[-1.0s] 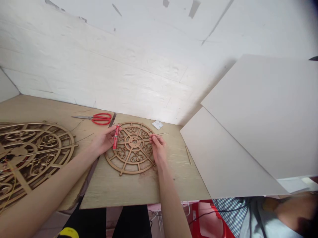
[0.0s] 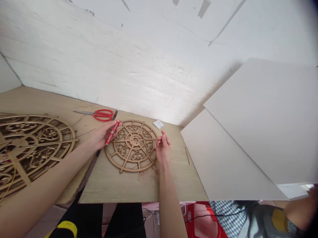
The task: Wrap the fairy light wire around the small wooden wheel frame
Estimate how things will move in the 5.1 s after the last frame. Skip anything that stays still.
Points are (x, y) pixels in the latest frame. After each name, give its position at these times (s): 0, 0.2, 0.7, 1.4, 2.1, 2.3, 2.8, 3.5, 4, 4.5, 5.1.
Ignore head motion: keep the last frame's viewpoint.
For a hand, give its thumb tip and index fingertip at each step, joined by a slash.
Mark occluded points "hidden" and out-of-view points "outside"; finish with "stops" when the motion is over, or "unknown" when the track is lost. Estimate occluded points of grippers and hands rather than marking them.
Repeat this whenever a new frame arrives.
red battery stick: (112, 133) (113, 133) (114, 135) (127, 152) (129, 154) (128, 154) (128, 152) (128, 137) (129, 137) (129, 138) (129, 140)
thin fairy light wire: (158, 138) (155, 137) (149, 134) (137, 139) (137, 141) (136, 141) (137, 139) (136, 145) (136, 144) (136, 146) (134, 148)
left hand: (118, 122)/(119, 123) (119, 123)/(121, 123) (122, 125)/(123, 125) (134, 144)/(138, 135) (135, 146)/(137, 141) (136, 146)/(136, 143) (133, 138)/(130, 138) (124, 128)/(118, 131) stops
right hand: (162, 134)/(161, 131) (156, 135)/(157, 132) (151, 137)/(152, 135) (139, 140)/(136, 139) (137, 142)/(135, 142) (137, 142)/(135, 142) (140, 141)/(142, 138) (135, 144)/(136, 146) (135, 143)/(137, 144) (134, 145)/(137, 142) (132, 150)/(133, 141)

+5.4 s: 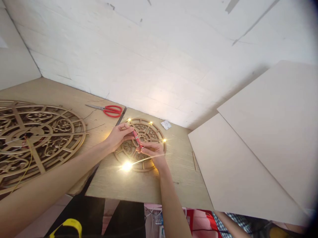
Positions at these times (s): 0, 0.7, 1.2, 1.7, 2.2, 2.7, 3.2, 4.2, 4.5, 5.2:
red battery stick: (137, 139) (138, 140) (138, 139) (137, 139) (134, 135) stops
thin fairy light wire: (141, 149) (141, 150) (142, 149) (141, 149) (147, 143) (159, 139) stops
right hand: (140, 150)/(139, 144) (140, 151)/(140, 145) (141, 150)/(140, 142) (140, 150)/(140, 143) (152, 143)/(151, 136) (162, 140)/(164, 136) (164, 137)/(165, 137) (164, 138)/(165, 135) (165, 138)/(168, 137) (165, 139)/(168, 138)

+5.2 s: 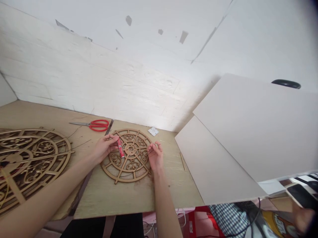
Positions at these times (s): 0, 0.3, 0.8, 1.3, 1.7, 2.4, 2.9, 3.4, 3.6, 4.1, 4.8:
thin fairy light wire: (148, 148) (148, 147) (145, 148) (147, 146) (146, 146) (137, 152) (131, 153) stops
right hand: (153, 145)/(156, 144) (151, 145)/(153, 144) (149, 145)/(151, 144) (149, 144)/(150, 140) (149, 143)/(151, 142) (138, 150)/(139, 148) (131, 153)/(130, 149) (131, 153)/(131, 149) stops

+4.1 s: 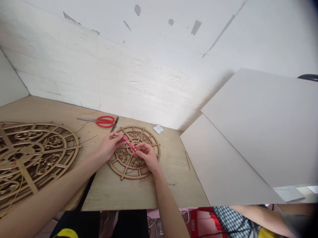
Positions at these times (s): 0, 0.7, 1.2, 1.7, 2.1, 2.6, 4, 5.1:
left hand: (123, 134)/(120, 137) (123, 134)/(120, 137) (125, 134)/(120, 138) (127, 134)/(123, 137) (128, 134)/(124, 138) (130, 135)/(125, 138) stops

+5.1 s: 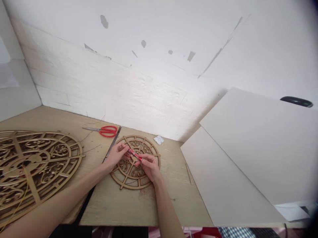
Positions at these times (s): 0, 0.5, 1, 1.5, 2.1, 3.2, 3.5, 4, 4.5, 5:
red battery stick: (135, 155) (133, 153) (133, 153) (133, 153) (132, 153) (134, 152) (130, 150) (132, 152) (134, 149) (134, 148)
thin fairy light wire: (141, 160) (137, 160) (138, 160) (138, 161) (137, 160) (141, 157) (147, 157) (138, 157) (138, 154) (139, 154)
left hand: (132, 146)/(127, 149) (131, 145)/(126, 148) (130, 144)/(126, 148) (130, 144)/(126, 147) (130, 143)/(125, 146) (130, 144)/(125, 146) (125, 141)/(121, 144) (128, 142)/(123, 145) (131, 146)/(130, 144) (129, 145)/(128, 143)
right hand: (141, 161)/(138, 156) (138, 161)/(135, 156) (138, 161)/(136, 157) (138, 161)/(135, 158) (137, 160)/(135, 157) (142, 157)/(140, 152) (151, 154)/(151, 153) (137, 156)/(138, 152) stops

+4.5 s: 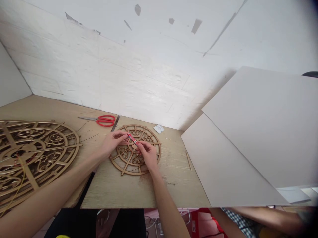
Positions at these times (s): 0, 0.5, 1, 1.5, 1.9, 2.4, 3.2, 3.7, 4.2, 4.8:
red battery stick: (133, 139) (133, 137) (132, 139) (141, 139) (144, 137) (143, 137) (144, 137) (143, 137) (144, 137) (134, 140)
left hand: (130, 135)/(129, 134) (128, 134)/(127, 133) (128, 134)/(126, 133) (132, 139)/(132, 138) (133, 144)/(135, 143) (134, 144)/(136, 144) (131, 143)/(131, 145) (134, 143)/(136, 141) (133, 140)/(132, 143) (127, 134)/(128, 133)
right hand: (138, 144)/(137, 143) (138, 144)/(137, 142) (138, 145)/(136, 144) (144, 142)/(140, 144) (145, 141)/(142, 141) (145, 141)/(142, 141) (146, 140)/(143, 141) (145, 140)/(142, 142) (145, 140)/(142, 141) (139, 144)/(138, 147)

